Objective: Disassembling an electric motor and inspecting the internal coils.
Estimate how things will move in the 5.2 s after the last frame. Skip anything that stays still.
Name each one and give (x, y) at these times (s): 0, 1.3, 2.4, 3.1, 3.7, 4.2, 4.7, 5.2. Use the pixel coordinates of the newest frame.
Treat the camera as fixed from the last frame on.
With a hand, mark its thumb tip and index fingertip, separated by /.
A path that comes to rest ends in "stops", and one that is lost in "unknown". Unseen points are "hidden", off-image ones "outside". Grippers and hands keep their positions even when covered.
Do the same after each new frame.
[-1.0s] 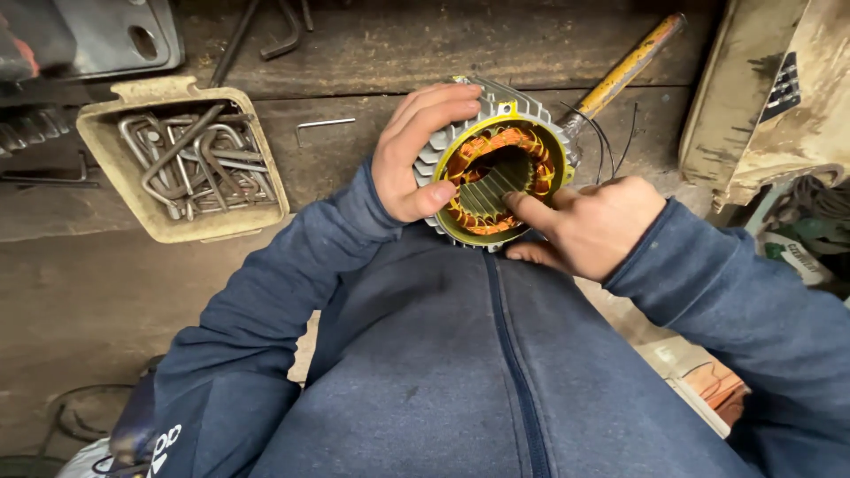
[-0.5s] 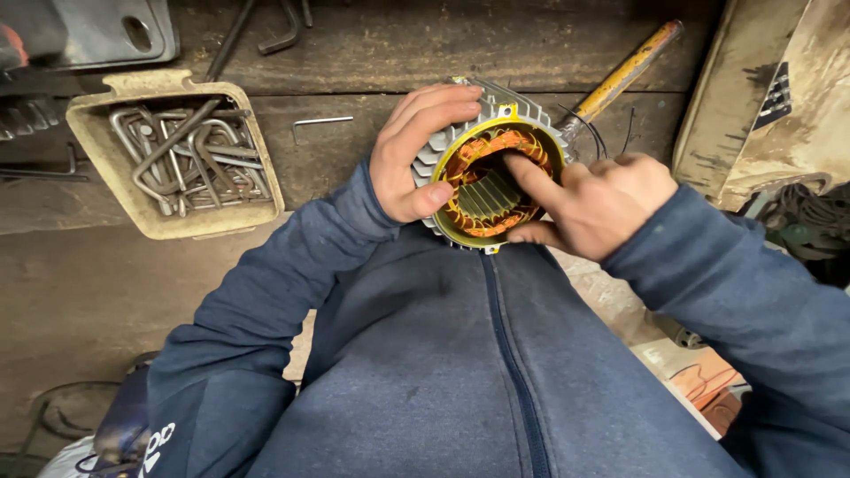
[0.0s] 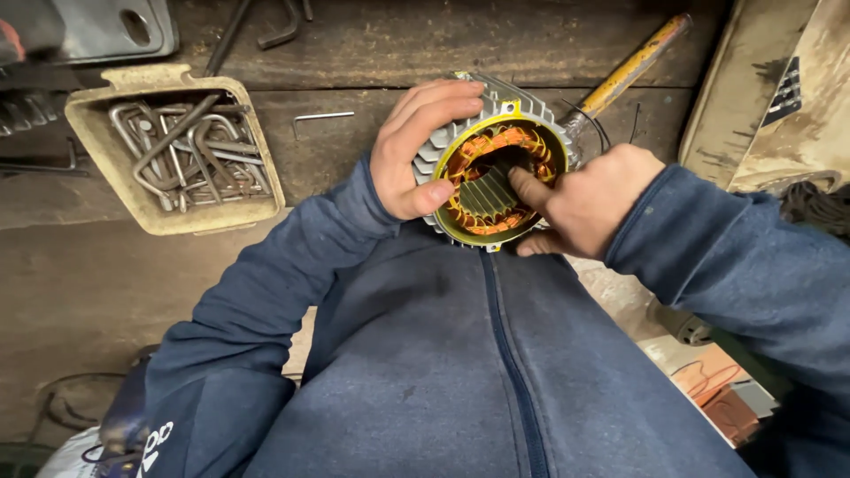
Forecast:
finned motor housing with copper coils: (493, 166) (484, 137) (478, 122) (492, 118) (503, 142) (499, 129) stops
left hand: (449, 189)/(468, 102) (451, 172)/(468, 95) (446, 181)/(473, 117) (452, 177)/(476, 118) (442, 159)/(463, 70) (436, 135)/(451, 41) stops
right hand: (525, 257)/(515, 167) (565, 169)/(583, 175) (567, 151)/(575, 163) (583, 157)/(576, 164) (571, 179)/(574, 172) (532, 210)/(540, 202) (525, 213)/(533, 206) (522, 214)/(535, 208)

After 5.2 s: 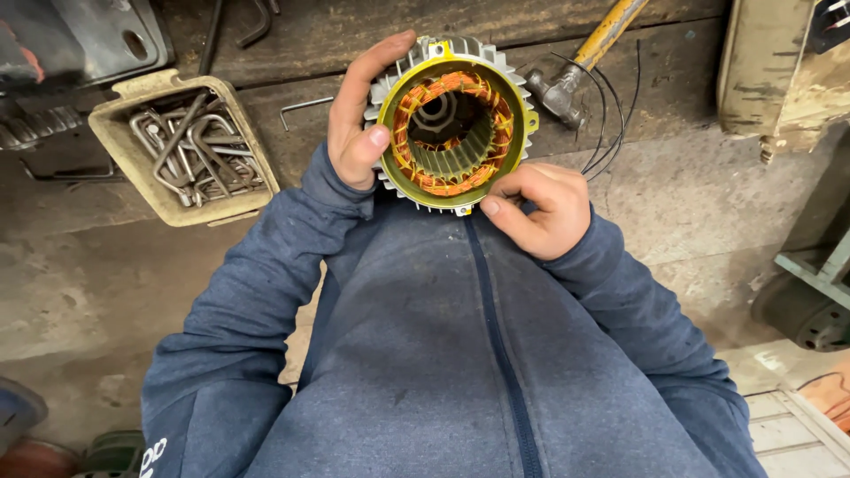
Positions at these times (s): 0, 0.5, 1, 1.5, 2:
finned motor housing with copper coils: (449, 125) (453, 126) (459, 128) (458, 143) (462, 149)
left hand: (381, 135)/(400, 46) (381, 137)/(398, 48) (429, 197)/(425, 163) (446, 227)/(438, 186) (461, 226)/(440, 190)
right hand: (487, 202)/(500, 196) (491, 202)/(506, 198) stops

